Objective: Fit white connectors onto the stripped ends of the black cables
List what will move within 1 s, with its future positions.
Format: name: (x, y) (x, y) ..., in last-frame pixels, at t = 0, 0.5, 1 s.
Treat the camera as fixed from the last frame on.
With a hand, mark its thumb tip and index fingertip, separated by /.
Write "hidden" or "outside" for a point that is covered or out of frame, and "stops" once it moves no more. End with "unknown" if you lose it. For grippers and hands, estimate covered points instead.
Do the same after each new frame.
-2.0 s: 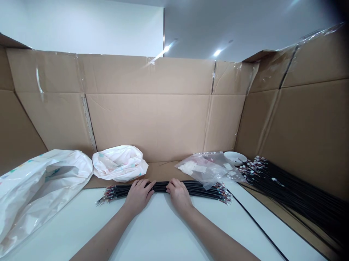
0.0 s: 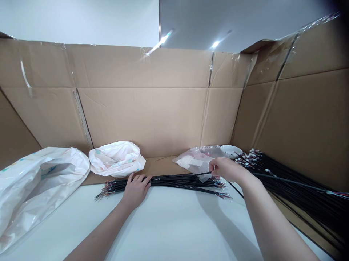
single black cable with stripped ends: (232, 170) (246, 168) (235, 164)
right hand: (219, 175)/(214, 176) (232, 169)/(230, 172) (215, 161)/(210, 162)

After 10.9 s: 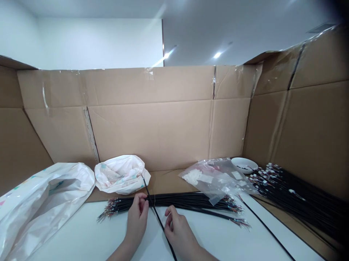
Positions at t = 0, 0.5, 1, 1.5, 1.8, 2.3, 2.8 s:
single black cable with stripped ends: (163, 229) (170, 242) (170, 242) (182, 247) (190, 243) (151, 154) outside
left hand: (147, 200)/(147, 198) (153, 206)/(155, 199) (154, 208)/(157, 199) (159, 218)/(167, 213) (163, 218)/(160, 219) (128, 193)/(132, 194) outside
right hand: (170, 227)/(164, 218) (175, 215)/(169, 207) (213, 213)/(212, 217) (188, 250)/(183, 244) (190, 237)/(181, 229) (267, 211)/(231, 178) (253, 183)/(228, 166)

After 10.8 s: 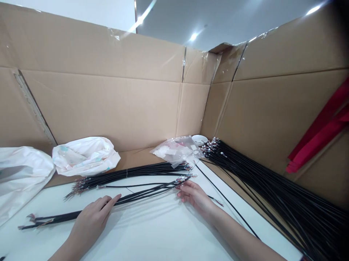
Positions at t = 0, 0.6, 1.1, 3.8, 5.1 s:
small bunch of black cables: (112, 203) (109, 204) (111, 203) (116, 214) (124, 207)
left hand: (109, 207)/(119, 196) (108, 206)/(118, 195) (109, 207)/(119, 196) (45, 198)/(46, 194) (113, 225)/(126, 215)
right hand: (179, 186)/(179, 185) (186, 178)/(189, 173) (187, 174)/(186, 173) (165, 207)/(158, 209) (168, 183)/(166, 184)

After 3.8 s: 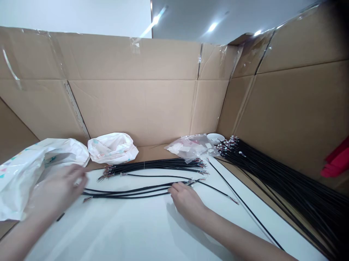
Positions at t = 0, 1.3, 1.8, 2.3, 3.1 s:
single black cable with stripped ends: hidden (152, 179) (153, 174) (149, 161) (150, 159)
left hand: (91, 173)/(90, 172) (135, 204)/(144, 199) (135, 203)/(143, 198) (136, 189)/(137, 173) (135, 194)/(141, 185)
right hand: (179, 196)/(172, 197) (182, 176)/(180, 177) (183, 175)/(180, 177) (175, 175)/(175, 179) (179, 178)/(177, 178)

